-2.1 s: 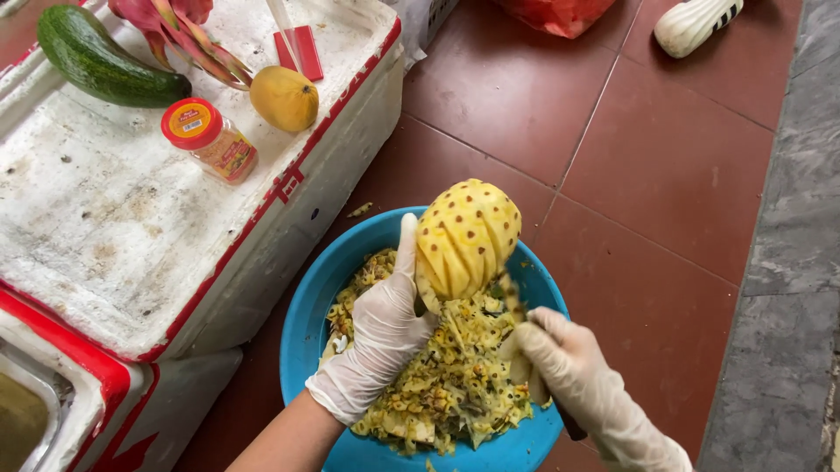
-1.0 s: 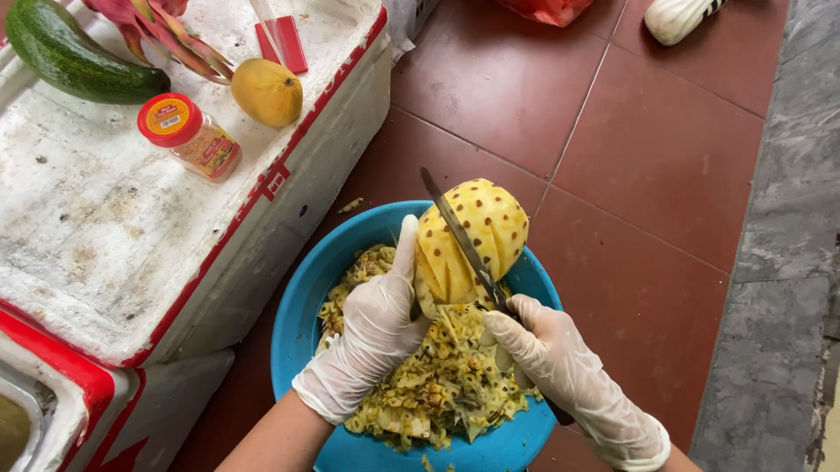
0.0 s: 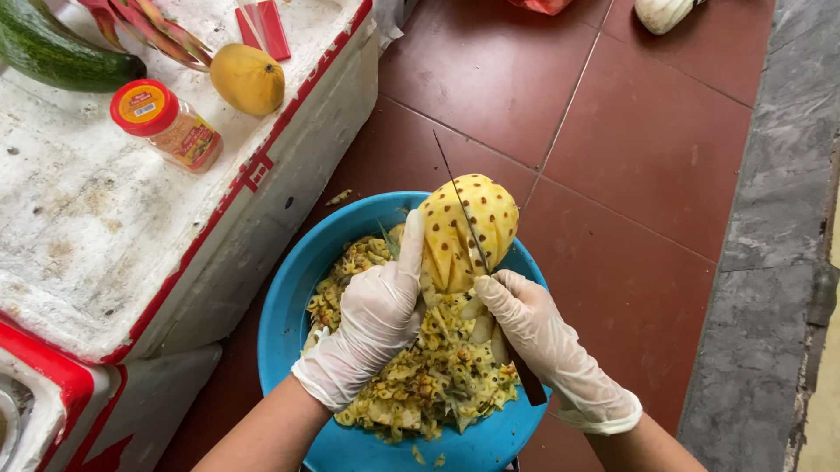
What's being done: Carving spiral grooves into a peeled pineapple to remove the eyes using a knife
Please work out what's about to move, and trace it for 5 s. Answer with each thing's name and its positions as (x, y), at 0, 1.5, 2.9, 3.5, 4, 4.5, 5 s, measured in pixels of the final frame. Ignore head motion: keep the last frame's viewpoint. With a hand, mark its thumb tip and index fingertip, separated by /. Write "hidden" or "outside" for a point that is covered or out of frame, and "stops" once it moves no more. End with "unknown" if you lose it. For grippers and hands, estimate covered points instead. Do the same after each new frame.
peeled yellow pineapple: (466, 233) (462, 240) (476, 275) (414, 211) (379, 199) (396, 208) (396, 204)
long dark knife with wooden handle: (488, 273) (507, 292) (521, 261) (461, 356) (540, 348) (569, 374) (690, 439)
left hand: (406, 291)/(413, 226) (416, 291)/(395, 218) (424, 309)/(434, 254) (364, 259)/(358, 209) (361, 272)/(304, 196) (375, 279)/(322, 203) (381, 274)/(325, 200)
right hand: (479, 277)/(476, 313) (524, 293)/(487, 354) (518, 270)/(496, 326) (471, 359)/(464, 430) (534, 364)/(557, 379) (568, 385)/(596, 396) outside

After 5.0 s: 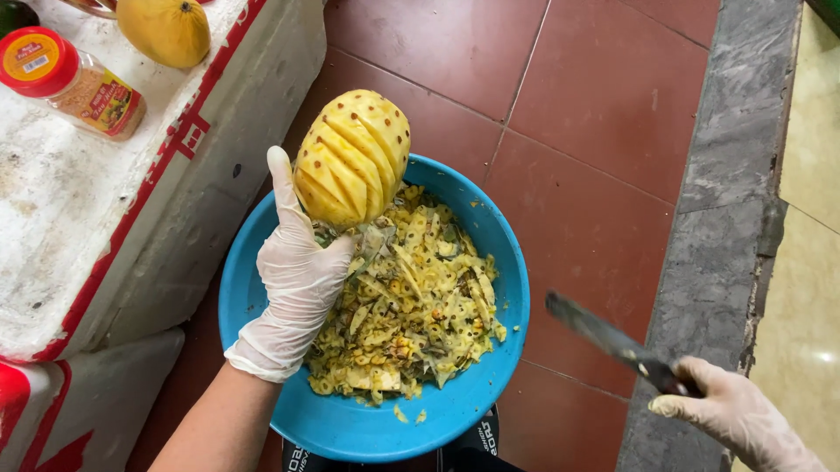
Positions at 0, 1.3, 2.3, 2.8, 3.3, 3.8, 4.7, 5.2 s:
peeled yellow pineapple: (350, 159) (373, 170) (447, 195) (381, 151) (372, 152) (383, 158) (381, 158) (401, 171)
long dark knife with wooden handle: (650, 367) (686, 305) (513, 184) (534, 160) (420, 262) (417, 250) (415, 239) (424, 244)
left hand: (341, 237)/(268, 158) (370, 242)/(294, 160) (419, 209)/(355, 136) (389, 255)/(365, 178) (369, 231)/(383, 227) (377, 235)/(397, 227) (385, 237)/(399, 241) (399, 240)/(413, 237)
right hand: (649, 398)/(659, 395) (693, 326)/(672, 321) (506, 198)/(468, 200) (548, 198)/(465, 208) (422, 291)/(427, 281) (418, 280)/(414, 256) (409, 261)/(398, 270) (429, 270)/(430, 272)

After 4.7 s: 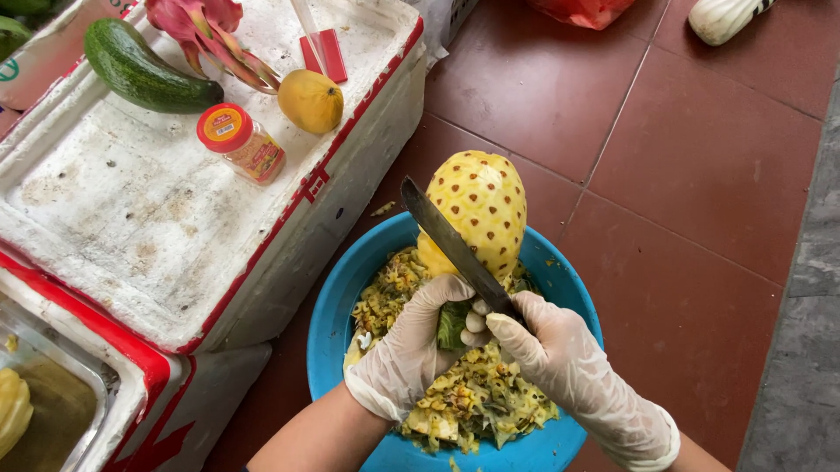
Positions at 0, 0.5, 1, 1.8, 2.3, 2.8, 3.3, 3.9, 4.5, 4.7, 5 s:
peeled yellow pineapple: (474, 220) (489, 232) (488, 234) (497, 245) (481, 239) (480, 233) (494, 242) (499, 242) (490, 241) (497, 250) (504, 252)
long dark knife with wooden handle: (497, 296) (504, 301) (522, 301) (520, 294) (521, 313) (518, 311) (516, 306) (529, 309) (564, 315) (550, 323) (545, 323)
left hand: (470, 291)/(481, 296) (481, 294)/(493, 293) (474, 297)/(492, 288) (487, 308)/(496, 310) (479, 304)/(472, 285) (475, 303)/(472, 276) (484, 321)/(474, 264) (493, 321)/(462, 237) (488, 314)/(466, 253) (485, 315)/(479, 279) (489, 319)/(482, 285)
right hand: (492, 317)/(477, 322) (507, 326)/(506, 328) (540, 305)/(510, 372) (532, 291)/(511, 362) (525, 340)/(525, 347) (519, 338)/(524, 352) (516, 328)/(523, 355) (527, 324)/(518, 358) (584, 335)/(536, 385) (577, 333)/(534, 390) (569, 332)/(531, 388)

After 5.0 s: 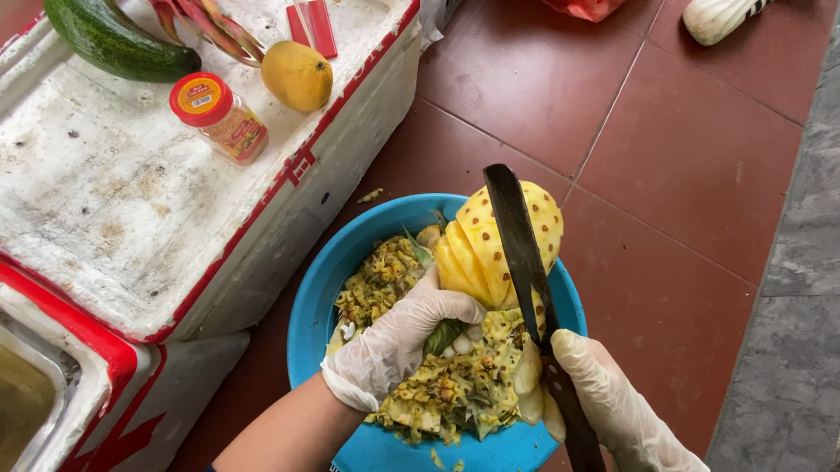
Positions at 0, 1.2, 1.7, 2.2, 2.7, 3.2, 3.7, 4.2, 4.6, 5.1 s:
peeled yellow pineapple: (499, 245) (502, 253) (486, 250) (432, 245) (418, 244) (418, 240) (426, 251) (436, 256) (423, 259) (423, 262)
long dark knife with wooden handle: (538, 319) (533, 312) (516, 294) (482, 312) (463, 312) (458, 307) (454, 301) (455, 296) (471, 310) (467, 308)
left hand: (481, 314)/(473, 277) (483, 328)/(474, 275) (467, 327)/(453, 258) (423, 317)/(369, 226) (408, 322)/(350, 225) (409, 314)/(347, 215) (413, 325)/(352, 231) (428, 317)/(371, 232) (406, 332)/(365, 236) (407, 335)/(365, 238)
right hand: (563, 329)/(520, 384) (553, 322)/(516, 380) (529, 297)/(500, 361) (494, 346)/(494, 362) (470, 348)/(474, 360) (457, 339)/(474, 357) (454, 331)/(456, 345) (448, 322)/(450, 329) (485, 304)/(457, 368) (478, 304)/(456, 370)

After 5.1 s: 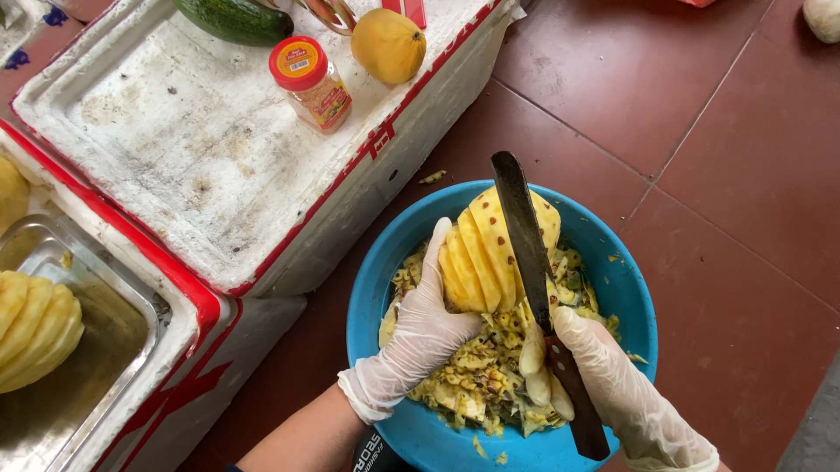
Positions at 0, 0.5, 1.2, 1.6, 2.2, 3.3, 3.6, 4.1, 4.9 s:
peeled yellow pineapple: (497, 250) (497, 254) (489, 248) (474, 240) (484, 242) (490, 251) (491, 251) (507, 264) (466, 245)
long dark knife with wooden handle: (543, 304) (537, 301) (572, 274) (525, 314) (531, 303) (557, 301) (557, 302) (558, 283) (519, 336)
left hand: (474, 323)/(438, 220) (474, 325)/(437, 221) (454, 313)/(428, 221) (432, 297)/(420, 224) (437, 296)/(444, 230) (450, 305)/(457, 233) (450, 302)/(456, 237) (451, 301)/(477, 249) (456, 319)/(442, 257)
right hand: (558, 302)/(524, 366) (551, 296)/(518, 360) (575, 278)/(538, 336) (523, 334)/(518, 361) (527, 319)/(519, 349) (576, 293)/(525, 354) (575, 290)/(526, 353) (573, 265)/(528, 329) (517, 370)/(518, 377)

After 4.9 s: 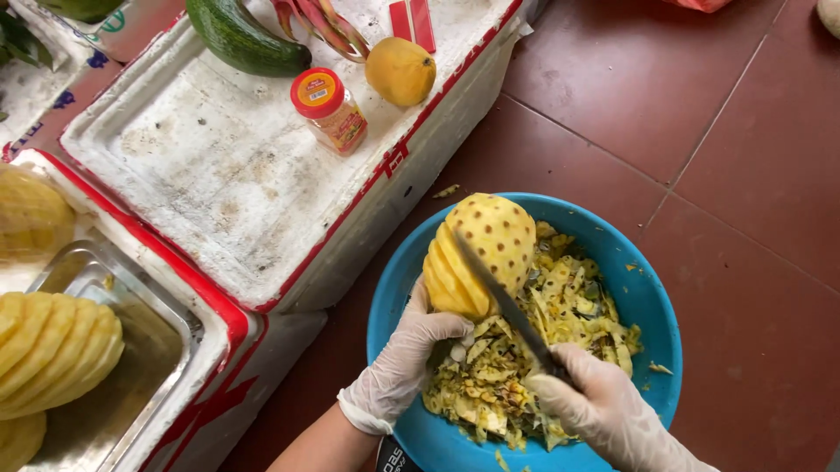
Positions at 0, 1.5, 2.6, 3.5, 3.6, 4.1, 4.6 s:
peeled yellow pineapple: (479, 256) (483, 245) (497, 249) (491, 251) (492, 251) (505, 257) (518, 260)
long dark knife with wooden handle: (535, 345) (514, 345) (517, 327) (571, 345) (559, 348) (552, 343) (552, 333)
left hand: (471, 329)/(456, 268) (453, 304)/(468, 346) (473, 311)/(543, 299) (474, 306)/(491, 349) (470, 304)/(485, 346) (478, 306)/(482, 352) (490, 315)/(499, 359)
right hand: (534, 379)/(536, 386) (517, 379)/(509, 366) (527, 364)/(512, 348) (589, 352)/(550, 417) (587, 355)/(546, 419) (572, 347)/(542, 416) (571, 343)/(544, 413)

